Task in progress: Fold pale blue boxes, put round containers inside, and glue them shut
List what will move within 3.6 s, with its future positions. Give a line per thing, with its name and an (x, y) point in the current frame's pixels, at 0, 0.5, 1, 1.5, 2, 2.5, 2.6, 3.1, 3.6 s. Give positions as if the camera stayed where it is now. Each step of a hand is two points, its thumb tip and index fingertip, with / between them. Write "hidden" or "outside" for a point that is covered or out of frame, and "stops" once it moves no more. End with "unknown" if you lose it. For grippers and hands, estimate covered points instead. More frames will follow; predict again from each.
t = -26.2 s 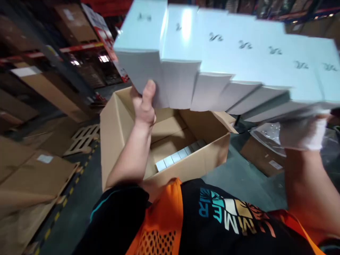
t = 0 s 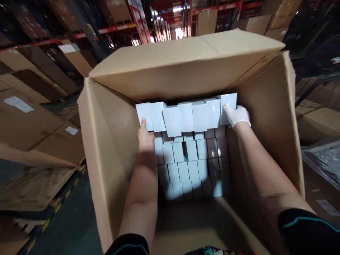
row of pale blue boxes: (186, 117) (185, 119) (179, 110) (178, 106) (179, 106) (171, 108) (171, 109) (171, 113) (173, 120)
left hand: (143, 119)/(147, 119) (147, 129)/(165, 123) (162, 115)/(178, 123) (172, 116)/(179, 117) (173, 114)/(184, 116) (188, 131)/(183, 125) (187, 137)/(186, 127) (188, 141)/(187, 128) (196, 144)/(199, 129)

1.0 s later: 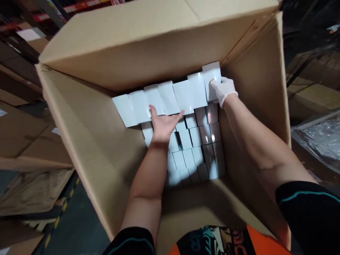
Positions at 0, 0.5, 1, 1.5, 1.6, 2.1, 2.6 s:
row of pale blue boxes: (169, 98) (167, 94) (169, 94) (160, 97) (161, 98) (162, 102) (164, 110)
left hand: (151, 105)/(170, 112) (162, 105)/(170, 106) (162, 103)/(176, 104) (181, 120)/(176, 114) (181, 126)/(179, 116) (182, 130)/(180, 118) (191, 132)/(193, 117)
right hand: (211, 79)/(212, 84) (212, 85)/(211, 85) (193, 112)/(200, 95) (177, 109)/(175, 88) (180, 107)/(175, 89) (181, 105)/(169, 95) (184, 100)/(170, 91)

